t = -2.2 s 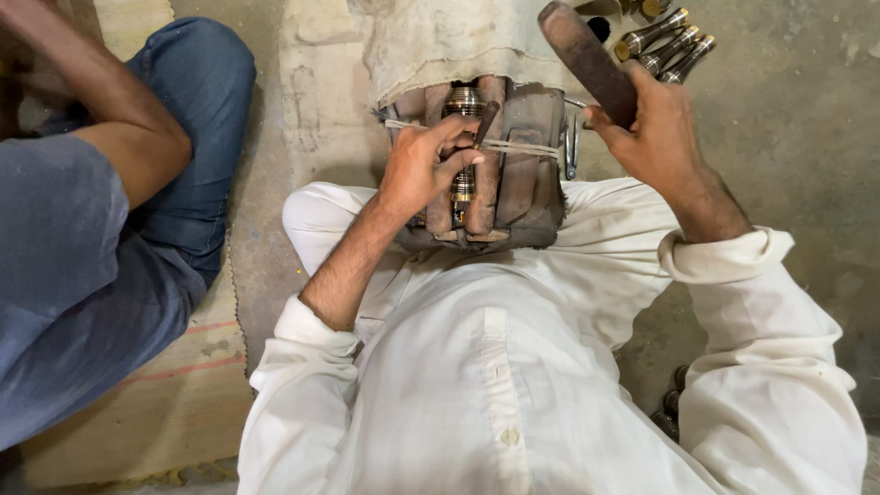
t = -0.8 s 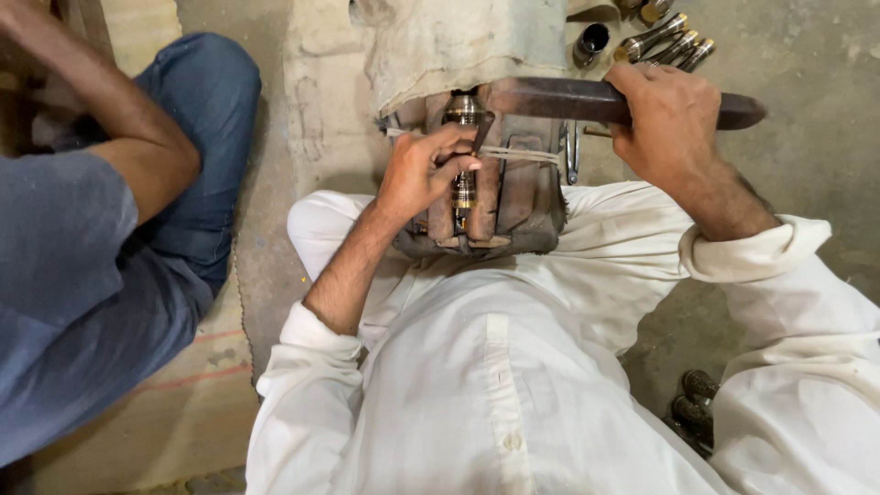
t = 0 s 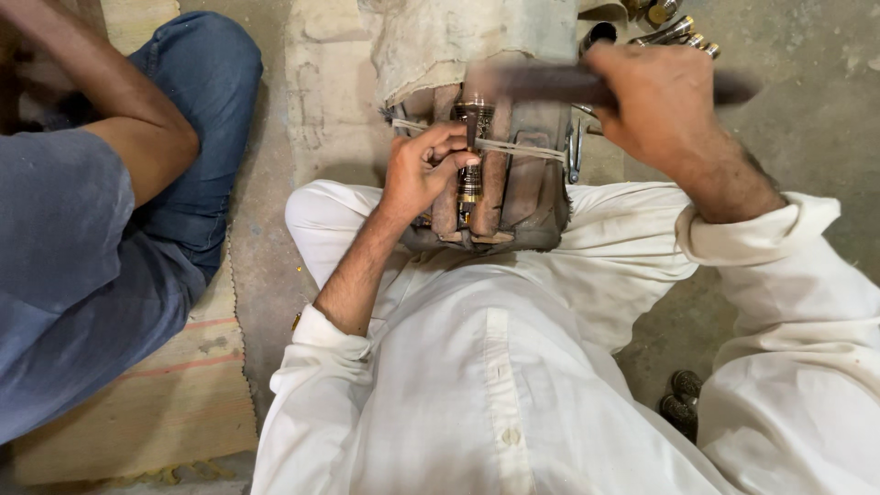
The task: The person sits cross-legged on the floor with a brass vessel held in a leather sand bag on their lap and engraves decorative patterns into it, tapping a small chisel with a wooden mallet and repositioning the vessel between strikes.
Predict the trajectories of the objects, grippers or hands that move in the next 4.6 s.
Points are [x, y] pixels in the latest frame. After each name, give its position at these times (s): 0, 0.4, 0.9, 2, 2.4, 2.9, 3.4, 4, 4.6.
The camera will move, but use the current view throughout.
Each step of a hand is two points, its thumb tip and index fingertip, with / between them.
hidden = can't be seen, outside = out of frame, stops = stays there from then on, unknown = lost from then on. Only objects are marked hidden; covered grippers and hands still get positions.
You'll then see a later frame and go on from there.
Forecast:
dark wooden mallet stick: [615, 85] [626, 80] [631, 71] [619, 96] [638, 85] [626, 71] [639, 72] [537, 145] [532, 148]
small metal chisel: [472, 132] [474, 134] [472, 134] [488, 130] [489, 125] [478, 128] [468, 132] [407, 149] [411, 150]
grey cord loop: [498, 146] [498, 146] [498, 146] [498, 146] [498, 146] [498, 146] [498, 146] [498, 146] [478, 160]
left hand: [471, 156]/[468, 128] [471, 156]/[468, 128] [469, 159]/[468, 130] [487, 153]/[480, 124] [485, 151]/[480, 120] [472, 151]/[473, 122] [462, 151]/[462, 126] [427, 173]/[416, 153] [435, 156]/[424, 134]
right hand: [594, 98]/[599, 60] [599, 92]/[601, 64] [607, 83]/[600, 59] [603, 115]/[610, 81] [632, 107]/[633, 74] [620, 90]/[620, 60] [617, 85]/[603, 56] [518, 177]/[524, 153] [510, 181]/[523, 177]

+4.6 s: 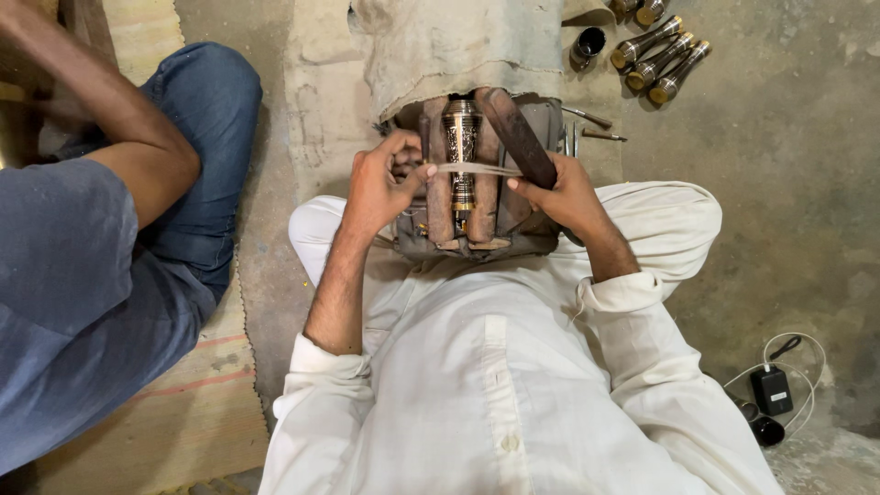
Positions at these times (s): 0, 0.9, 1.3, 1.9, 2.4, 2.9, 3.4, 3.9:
dark wooden mallet stick: [529, 154] [579, 165] [620, 156] [627, 118] [615, 136] [619, 136] [621, 139] [595, 155]
small metal chisel: [410, 162] [490, 135] [492, 132] [491, 135] [489, 133] [490, 134] [488, 145] [497, 122]
left hand: [433, 167]/[422, 146] [475, 153]/[483, 127] [478, 155]/[481, 130] [480, 155]/[484, 128] [479, 153]/[480, 129] [478, 154]/[483, 128] [467, 159]/[478, 136] [482, 152]/[488, 121]
right hand: [510, 187]/[522, 182] [566, 189]/[582, 173] [614, 164]/[614, 137] [610, 145]/[621, 118] [607, 138]/[623, 115] [613, 142]/[623, 117] [621, 150]/[627, 118] [577, 181]/[594, 146]

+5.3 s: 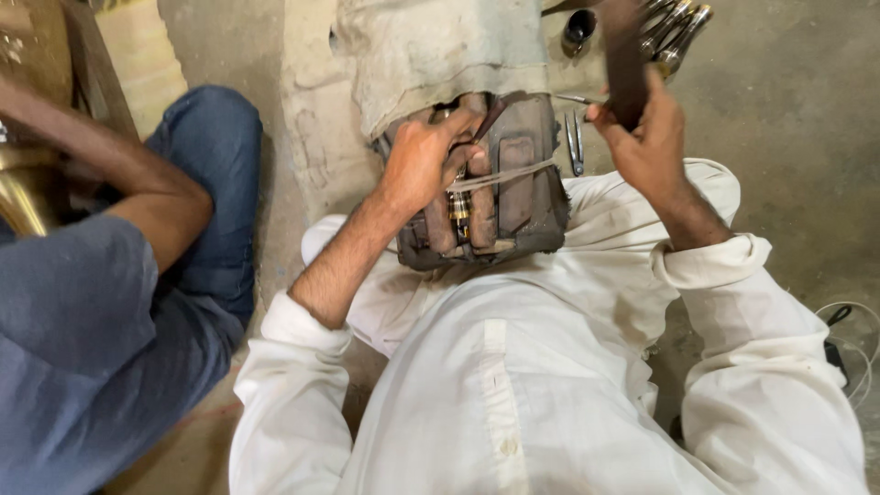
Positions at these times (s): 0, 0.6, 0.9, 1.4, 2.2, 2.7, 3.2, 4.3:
dark wooden mallet stick: [626, 69] [619, 106] [624, 134] [555, 125] [511, 99] [470, 109] [549, 79] [531, 20]
small metal chisel: [491, 118] [492, 118] [466, 129] [483, 123] [404, 121] [392, 145] [422, 130] [421, 128]
left hand: [478, 149]/[477, 120] [479, 149]/[477, 118] [473, 142]/[467, 113] [476, 156]/[475, 124] [427, 150]/[415, 125] [420, 165]/[403, 147] [449, 131]/[425, 126] [455, 127]/[431, 126]
right hand: [590, 116]/[610, 92] [606, 119]/[612, 90] [612, 145]/[602, 118] [546, 162]/[553, 135] [489, 134]/[502, 112] [433, 141]/[460, 100] [537, 113]/[550, 77] [542, 19]/[531, 11]

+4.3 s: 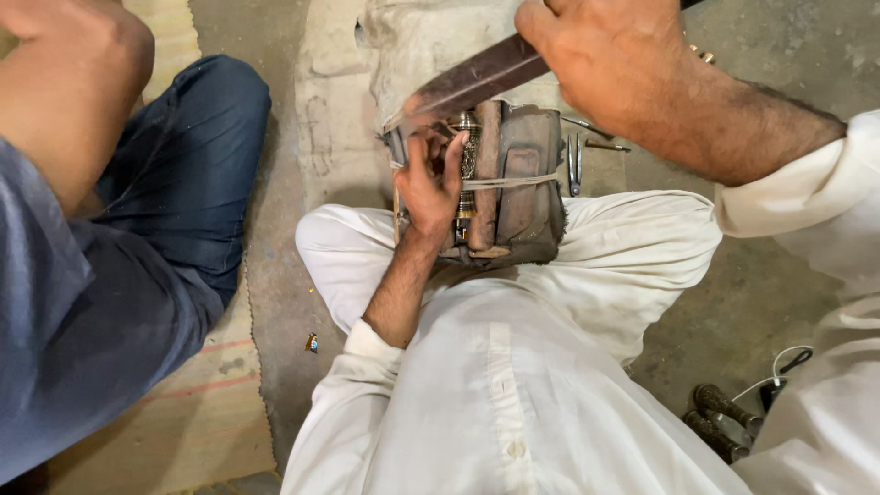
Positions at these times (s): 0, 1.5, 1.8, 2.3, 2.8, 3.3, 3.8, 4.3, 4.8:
dark wooden mallet stick: [550, 41] [602, 59] [491, 105] [486, 101] [558, 37] [601, 68] [604, 66] [595, 57] [581, 55]
small metal chisel: [429, 131] [430, 136] [394, 136] [409, 132] [438, 130] [443, 129] [449, 132] stops
left hand: [462, 134]/[439, 130] [450, 129]/[430, 121] [424, 138]/[396, 127] [436, 139]/[415, 123] [462, 133]/[437, 120] [470, 141]/[449, 125] [465, 144]/[446, 128] stops
right hand: [560, 42]/[551, 33] [576, 79]/[565, 53] [451, 134]/[468, 100] [452, 131]/[481, 105] [569, 64]/[558, 24] [587, 83]/[572, 57] [593, 73]/[580, 58] [590, 72]/[576, 52] [580, 74]/[576, 47]

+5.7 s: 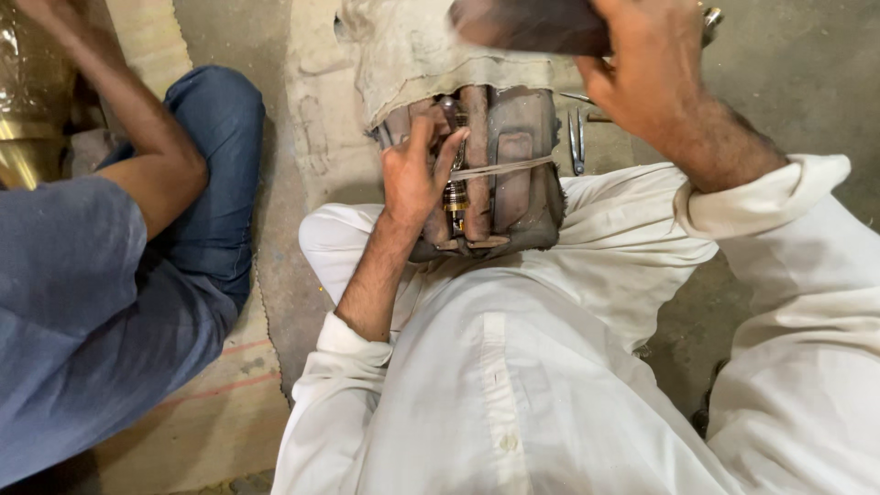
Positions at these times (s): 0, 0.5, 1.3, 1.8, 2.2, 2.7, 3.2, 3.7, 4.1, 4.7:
dark wooden mallet stick: [577, 26] [601, 76] [474, 101] [568, 81] [595, 63] [580, 30] [585, 38] [608, 45] [613, 72] [575, 68]
small metal chisel: [450, 114] [416, 108] [411, 128] [458, 111] [458, 113] [459, 107] [460, 108] [458, 108] [419, 106] [435, 116]
left hand: [463, 131]/[442, 116] [440, 124]/[415, 110] [430, 146]/[411, 120] [467, 138]/[450, 104] [464, 135]/[449, 104] [466, 134]/[451, 101] [465, 134]/[449, 101] [467, 137]/[451, 104] [445, 130]/[426, 105] [455, 129]/[429, 106]
right hand: [593, 55]/[575, 24] [580, 95]/[582, 60] [431, 132]/[461, 90] [547, 101]/[563, 73] [590, 74]/[578, 51] [584, 70]/[581, 36] [576, 62]/[585, 26] [594, 60]/[584, 29] [591, 93]/[589, 65] [558, 85]/[555, 56]

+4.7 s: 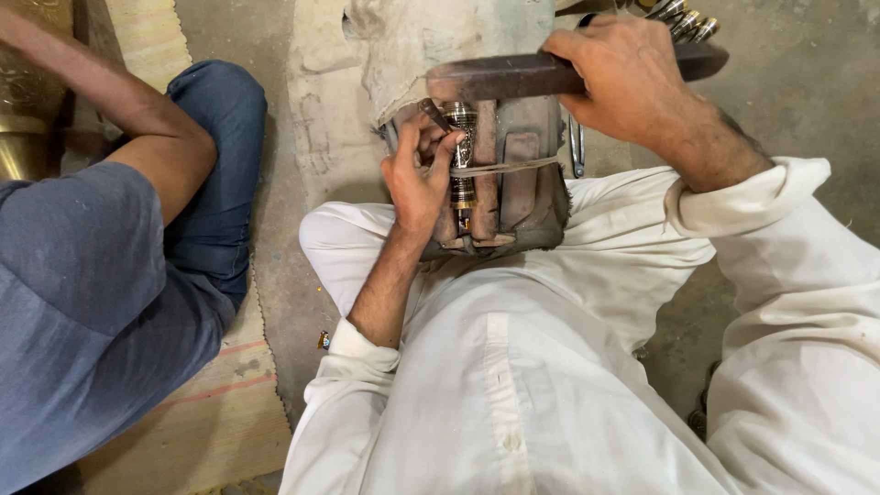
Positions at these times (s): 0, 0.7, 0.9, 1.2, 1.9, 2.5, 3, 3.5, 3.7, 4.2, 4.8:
dark wooden mallet stick: [577, 71] [553, 22] [550, 23] [561, 32] [581, 20] [577, 26] [582, 29] [601, 32] [603, 37] [589, 36] [594, 5]
small metal chisel: [437, 117] [440, 117] [439, 118] [441, 116] [448, 115] [452, 116] [454, 114] [458, 113] [458, 115] [460, 114] [451, 114]
left hand: [457, 130]/[432, 106] [460, 127]/[433, 108] [461, 128]/[434, 110] [460, 129]/[435, 110] [464, 128]/[441, 106] [465, 131]/[446, 105] [465, 132]/[446, 108] [468, 134]/[452, 106] [467, 133]/[452, 104] [467, 133]/[455, 98] [466, 132]/[446, 110]
right hand: [561, 88]/[558, 60] [568, 44]/[546, 13] [571, 42]/[548, 15] [572, 41]/[550, 23] [579, 40]/[562, 13] [571, 34]/[573, 12] [577, 45]/[569, 11] [586, 49]/[574, 24] [587, 56]/[574, 33] [585, 53]/[576, 24] [577, 35]/[587, 7]

